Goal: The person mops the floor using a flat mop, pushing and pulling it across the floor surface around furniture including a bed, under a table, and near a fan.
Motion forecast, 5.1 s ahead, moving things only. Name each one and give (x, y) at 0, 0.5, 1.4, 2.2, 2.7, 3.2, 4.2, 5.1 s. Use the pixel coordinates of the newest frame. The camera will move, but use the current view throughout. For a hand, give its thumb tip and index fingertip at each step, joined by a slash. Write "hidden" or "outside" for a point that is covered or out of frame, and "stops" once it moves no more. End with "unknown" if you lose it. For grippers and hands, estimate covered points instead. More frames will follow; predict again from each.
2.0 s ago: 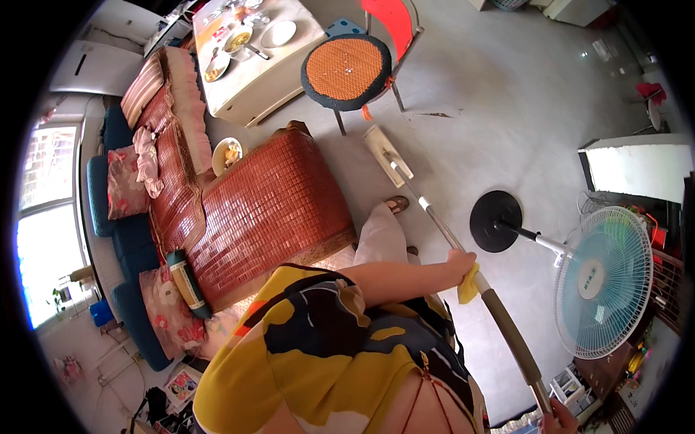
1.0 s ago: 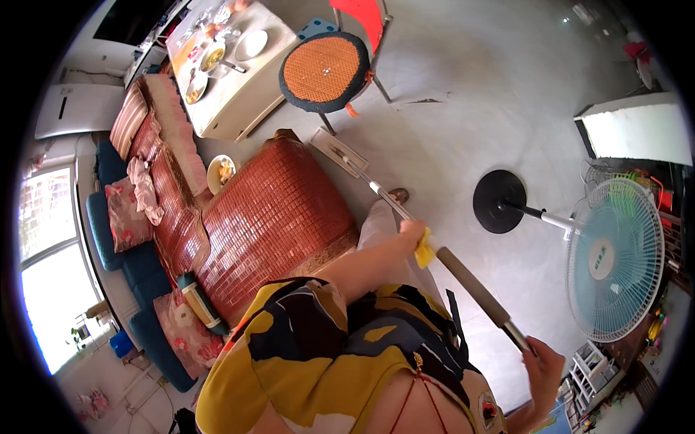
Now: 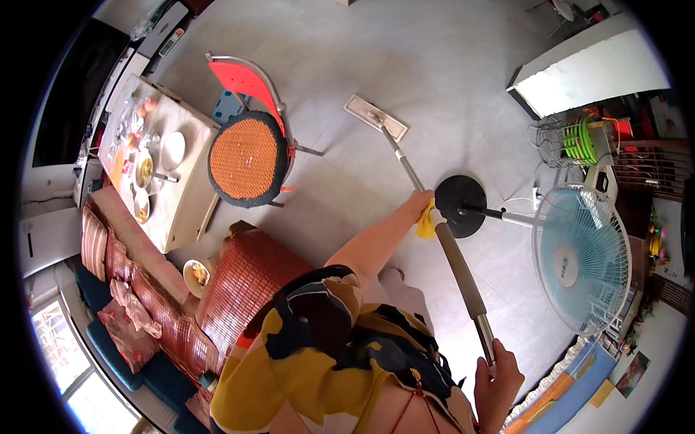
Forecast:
flat mop with metal handle: (434, 213) (440, 142) (430, 10) (452, 27) (449, 16) (393, 72) (375, 95) (268, 160)
yellow cloth: (426, 222) (428, 162) hidden (336, 266) (415, 324) (403, 131) (421, 97) (299, 174)
red-backed chair with round woven cushion: (249, 157) (249, 157) (252, 155) (289, 190) (335, 226) (332, 212) stops
left hand: (434, 192)/(433, 197) (433, 127)/(432, 139) (262, 94)/(244, 100) (351, 229)/(343, 221) (414, 293)/(404, 286) (385, 101)/(373, 109) (392, 91)/(397, 96) (271, 168)/(272, 171)
right hand: (484, 361)/(497, 342) (505, 258)/(515, 235) (504, 56)/(502, 46) (518, 56)/(518, 56) (527, 36)/(511, 33) (507, 53)/(487, 45) (502, 17)/(480, 22) (336, 104)/(322, 114)

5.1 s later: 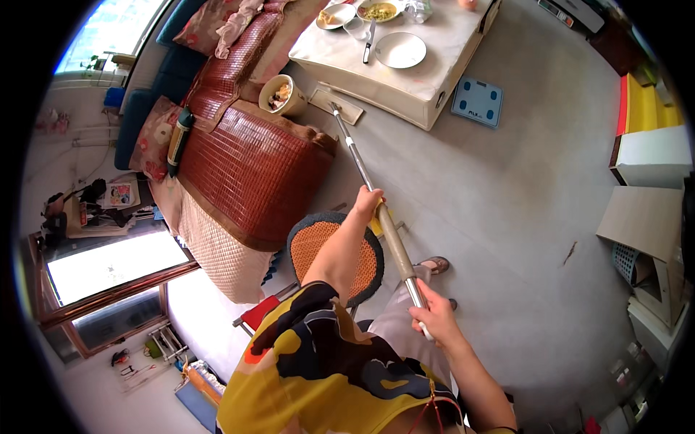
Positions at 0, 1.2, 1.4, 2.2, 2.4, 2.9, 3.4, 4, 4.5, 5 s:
flat mop with metal handle: (378, 204) (369, 175) (360, 171) (369, 182) (400, 199) (409, 231) (376, 201) (404, 244) (443, 317) (457, 386)
yellow cloth: (376, 224) (374, 197) (360, 189) (368, 201) (420, 241) (425, 282) (377, 225) (398, 273) (431, 338) (429, 413)
left hand: (382, 191)/(380, 190) (368, 165)/(362, 167) (360, 156)/(349, 158) (366, 169)/(356, 169) (419, 206)/(397, 200) (427, 243)/(418, 232) (377, 189)/(374, 188) (413, 240)/(408, 241) (447, 312)/(441, 305) (459, 396)/(451, 385)
right hand: (413, 310)/(416, 282) (439, 259)/(433, 234) (414, 232)/(407, 212) (414, 229)/(405, 209) (474, 287)/(468, 266) (463, 345)/(464, 319) (417, 276)/(411, 253) (443, 356)/(438, 339) outside/(449, 418) outside

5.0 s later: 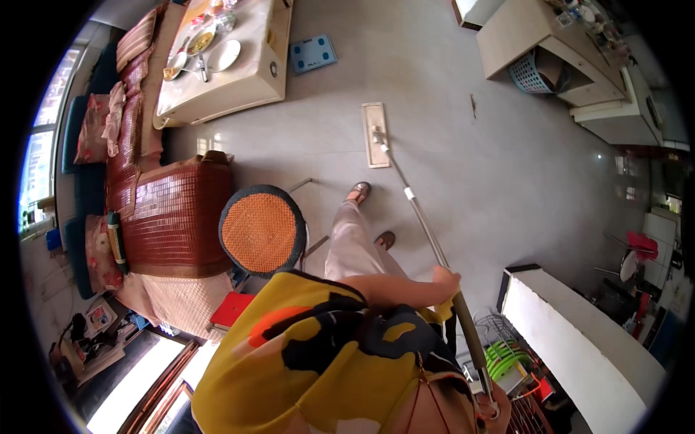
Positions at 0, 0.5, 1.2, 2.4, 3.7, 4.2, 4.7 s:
flat mop with metal handle: (440, 258) (473, 254) (403, 197) (418, 93) outside outside outside
yellow cloth: (444, 309) (472, 305) (409, 238) (426, 137) (396, 15) (420, 25) (401, 15)
left hand: (457, 272)/(442, 268) (485, 271)/(477, 269) (413, 199)/(411, 204) (431, 103)/(430, 110) (383, 1)/(385, 7) (405, 11)/(407, 18) outside/(383, 7)
right hand: (495, 389)/(487, 374) (496, 411)/(503, 389) (471, 325)/(472, 301) (496, 206)/(499, 175) outside unknown

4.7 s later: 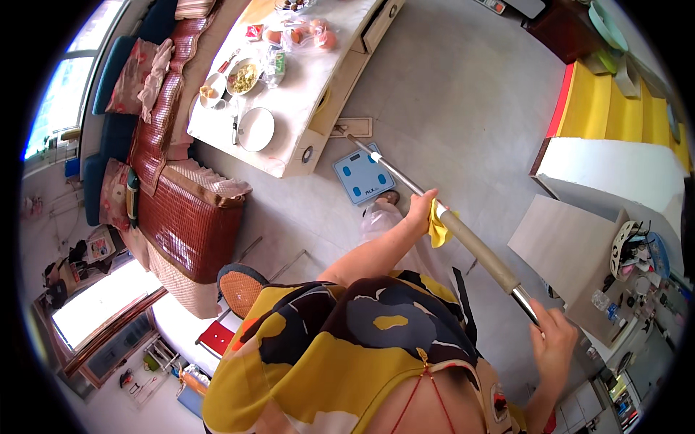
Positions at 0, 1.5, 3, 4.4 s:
flat mop with metal handle: (441, 212) (467, 248) (468, 261) (396, 324)
yellow cloth: (437, 228) (460, 267) (455, 266) (395, 340)
left hand: (436, 187)/(433, 193) (473, 237)/(469, 243) (470, 238)/(464, 241) (406, 313)/(401, 313)
right hand: (536, 325)/(537, 303) (516, 411)/(533, 396) (508, 402)/(522, 393) outside

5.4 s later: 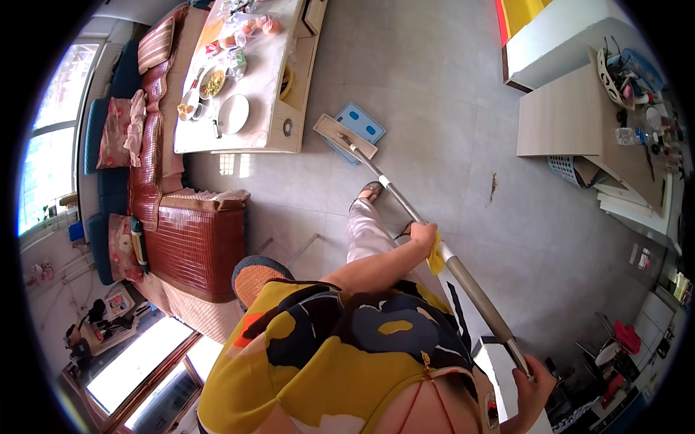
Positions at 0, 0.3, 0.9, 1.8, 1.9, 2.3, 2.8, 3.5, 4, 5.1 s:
flat mop with metal handle: (434, 241) (440, 234) (461, 200) (468, 150) (476, 145) (494, 123) (494, 120) (474, 157) (420, 107) (388, 14)
yellow cloth: (435, 256) (440, 253) (459, 218) (457, 178) (458, 171) (470, 152) (473, 150) (476, 188) (431, 139) (386, 50)
left hand: (434, 224)/(432, 229) (437, 220)/(434, 224) (465, 185)/(461, 190) (475, 147)/(471, 155) (478, 143)/(474, 152) (491, 122)/(486, 132) (489, 117)/(486, 127) (473, 155)/(475, 162) (429, 109)/(429, 114) (386, 26)/(386, 32)
right hand: (518, 372)/(528, 358) (513, 380)/(524, 366) (502, 370)/(516, 352) (602, 297)/(609, 280) (617, 277)/(620, 259) (651, 229)/(652, 203) (652, 220)/(652, 191) (637, 286)/(639, 260) (538, 230)/(547, 183) (448, 28)/(447, 20)

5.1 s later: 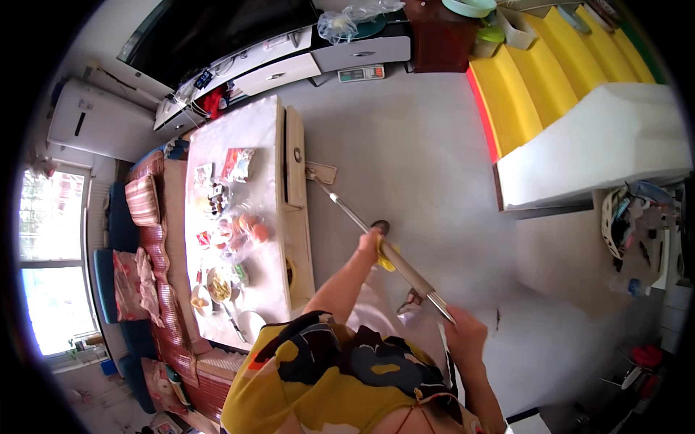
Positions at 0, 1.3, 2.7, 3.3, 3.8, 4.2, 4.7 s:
flat mop with metal handle: (382, 244) (380, 180) (368, 67) (335, 55) (286, 69) (273, 83) (274, 100)
yellow cloth: (384, 257) (388, 212) (382, 95) (346, 78) (286, 97) (273, 113) (275, 134)
left hand: (379, 224)/(380, 230) (389, 181)/(389, 188) (370, 77)/(376, 81) (338, 65)/(344, 68) (275, 86)/(280, 88) (266, 99)/(270, 102) (277, 115)/(277, 119)
right hand: (450, 319)/(450, 306) (433, 276)/(441, 253) (456, 47)/(444, 36) (405, 25)/(399, 18) (316, 40)/(316, 39) (299, 56)/(301, 55) (305, 77)/(307, 81)

